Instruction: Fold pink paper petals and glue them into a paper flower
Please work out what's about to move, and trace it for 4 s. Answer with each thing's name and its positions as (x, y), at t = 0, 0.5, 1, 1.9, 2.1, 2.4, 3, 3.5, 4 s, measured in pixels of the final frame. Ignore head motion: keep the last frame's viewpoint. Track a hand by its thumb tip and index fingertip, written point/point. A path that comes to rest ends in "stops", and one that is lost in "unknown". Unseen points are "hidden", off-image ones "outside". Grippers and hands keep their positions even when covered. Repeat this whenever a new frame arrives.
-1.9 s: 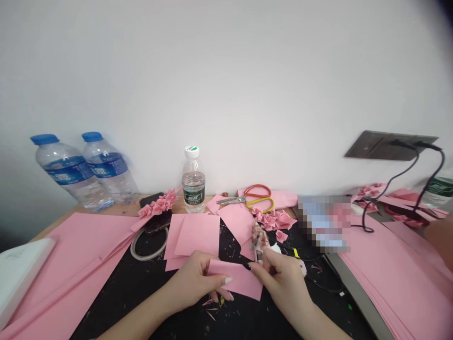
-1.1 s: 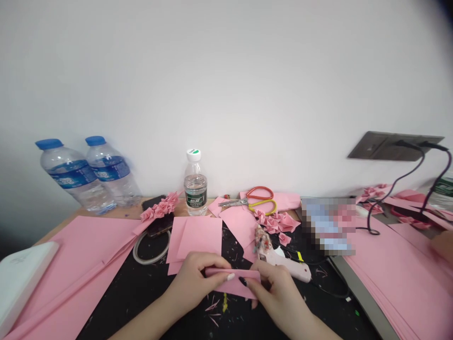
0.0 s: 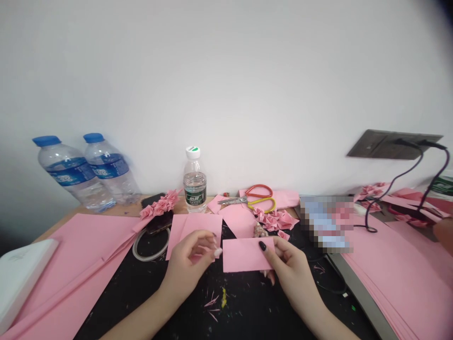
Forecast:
pink paper square: (247, 255) (240, 254) (238, 253) (245, 279) (240, 275) (236, 271) (235, 280) (235, 272) (234, 277)
left hand: (220, 252)/(217, 243) (232, 281)/(231, 241) (228, 264)/(230, 239) (243, 324)/(237, 242) (236, 308)/(244, 268) (227, 272)/(237, 270) (233, 267)/(236, 282) (231, 266)/(238, 257) (230, 266)/(236, 261)
right hand: (260, 245)/(258, 252) (248, 275)/(247, 242) (246, 263)/(241, 252) (254, 268)/(249, 248) (247, 277)/(243, 249) (250, 269)/(243, 253) (243, 265)/(238, 268) (245, 262)/(238, 261) (246, 263)/(240, 260)

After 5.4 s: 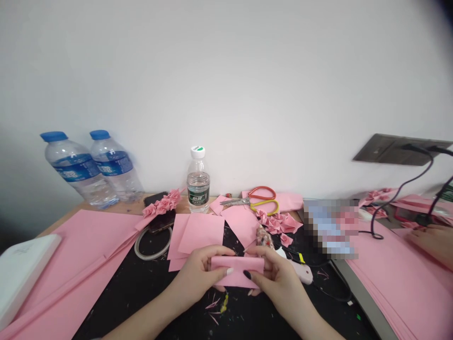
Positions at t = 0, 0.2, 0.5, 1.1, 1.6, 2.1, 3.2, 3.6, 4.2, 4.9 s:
pink paper square: (238, 270) (238, 266) (238, 267) (238, 266) (238, 265) (238, 266) (238, 265) (238, 265) (237, 268) (239, 291)
left hand: (233, 269)/(236, 254) (232, 266)/(235, 249) (232, 265)/(234, 251) (233, 264)/(234, 250) (233, 265)/(234, 251) (233, 265)/(234, 251) (234, 265)/(235, 251) (235, 265)/(234, 250) (233, 270)/(231, 239) (229, 296)/(237, 250)
right hand: (246, 271)/(246, 252) (247, 269)/(244, 250) (248, 269)/(244, 249) (250, 271)/(243, 249) (249, 271)/(244, 249) (249, 268)/(244, 246) (249, 267)/(245, 250) (250, 266)/(246, 247) (248, 267)/(247, 258) (249, 290)/(243, 293)

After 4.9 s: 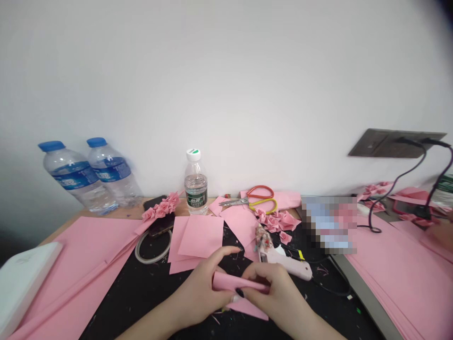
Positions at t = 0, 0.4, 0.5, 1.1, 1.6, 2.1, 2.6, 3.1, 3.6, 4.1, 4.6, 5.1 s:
pink paper square: (239, 292) (242, 309) (242, 308) (239, 288) (236, 275) (237, 285) (239, 275) (246, 262) (243, 270) (242, 259) (240, 260) (237, 258)
left hand: (229, 297)/(236, 251) (233, 315)/(242, 258) (234, 313)/(242, 258) (231, 292)/(236, 257) (233, 278)/(234, 264) (234, 271)/(233, 282) (227, 257)/(211, 272) (233, 280)/(233, 249) (233, 288)/(239, 251) (231, 276)/(232, 244) (223, 256)/(230, 244) (222, 248)/(223, 261)
right hand: (249, 291)/(243, 294) (246, 290)/(258, 303) (244, 288)/(263, 300) (255, 262)/(274, 280) (249, 265)/(257, 277) (249, 273)/(261, 293) (257, 258)/(268, 279) (260, 249)/(260, 264) (257, 253)/(256, 265) (246, 281)/(245, 253) (254, 256)/(251, 262) (256, 253)/(252, 254)

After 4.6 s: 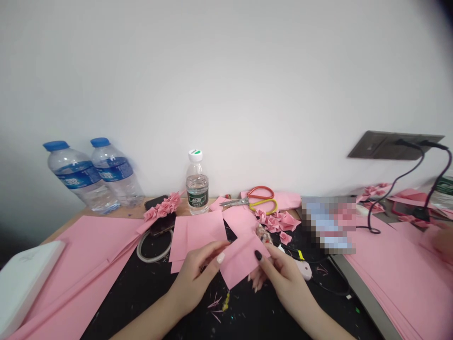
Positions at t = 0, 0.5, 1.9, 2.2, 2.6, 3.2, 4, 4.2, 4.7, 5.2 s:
pink paper square: (241, 259) (238, 256) (237, 286) (236, 298) (234, 308) (237, 295) (236, 276) (239, 275) (250, 254) (243, 262)
left hand: (224, 255)/(231, 243) (223, 247)/(224, 260) (228, 274)/(230, 264) (232, 278)/(231, 285) (232, 287)/(232, 297) (229, 272)/(226, 283) (221, 256)/(221, 264) (223, 258)/(223, 264) (210, 238)/(212, 241) (221, 261)/(223, 234)
right hand: (254, 255)/(252, 261) (257, 251)/(252, 253) (247, 267)/(252, 262) (245, 287)/(241, 283) (247, 298)/(243, 300) (247, 275)/(250, 288) (257, 250)/(258, 252) (256, 252)/(258, 262) (271, 239)/(271, 244) (262, 243)/(262, 242)

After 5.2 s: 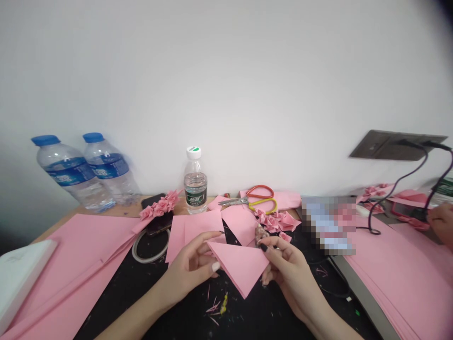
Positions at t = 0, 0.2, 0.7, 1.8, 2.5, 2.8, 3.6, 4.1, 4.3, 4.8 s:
pink paper square: (242, 264) (239, 272) (231, 264) (241, 262) (227, 270) (231, 268) (236, 292) (239, 303) (236, 314) (240, 301)
left hand: (219, 263)/(222, 235) (218, 264)/(225, 248) (218, 251)/(209, 268) (223, 262)/(228, 272) (223, 261)/(226, 263) (221, 262)/(224, 262) (219, 276)/(227, 266) (217, 274)/(237, 284) (220, 271)/(236, 294) (214, 259)/(230, 281)
right hand: (262, 245)/(262, 244) (258, 249)/(257, 248) (247, 280)/(247, 250) (246, 268)/(240, 251) (241, 276)/(240, 279) (250, 263)/(241, 263) (252, 274)/(243, 267) (265, 264)/(252, 287) (260, 266)/(247, 297) (263, 257)/(256, 281)

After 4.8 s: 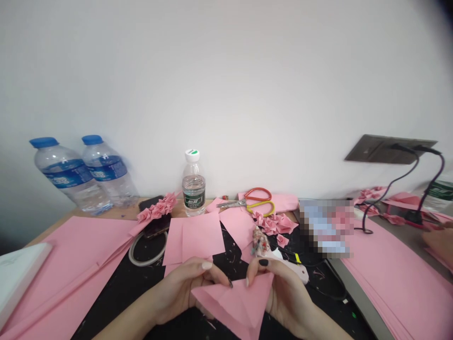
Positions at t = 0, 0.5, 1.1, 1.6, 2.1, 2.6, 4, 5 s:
pink paper square: (237, 304) (233, 266) (230, 281) (233, 257) (229, 245) (225, 254) (230, 267) (218, 258)
left hand: (212, 261)/(227, 284) (215, 255)/(223, 258) (224, 271)/(220, 286) (206, 247)/(210, 247) (210, 246)/(213, 265) (217, 269)/(215, 268) (219, 261)/(221, 273) (210, 251)/(208, 278)
right hand: (260, 259)/(252, 283) (256, 261)/(247, 260) (242, 271)/(238, 265) (263, 258)/(254, 250) (249, 259)/(243, 273) (245, 262)/(242, 279) (243, 267)/(241, 280) (227, 256)/(224, 267)

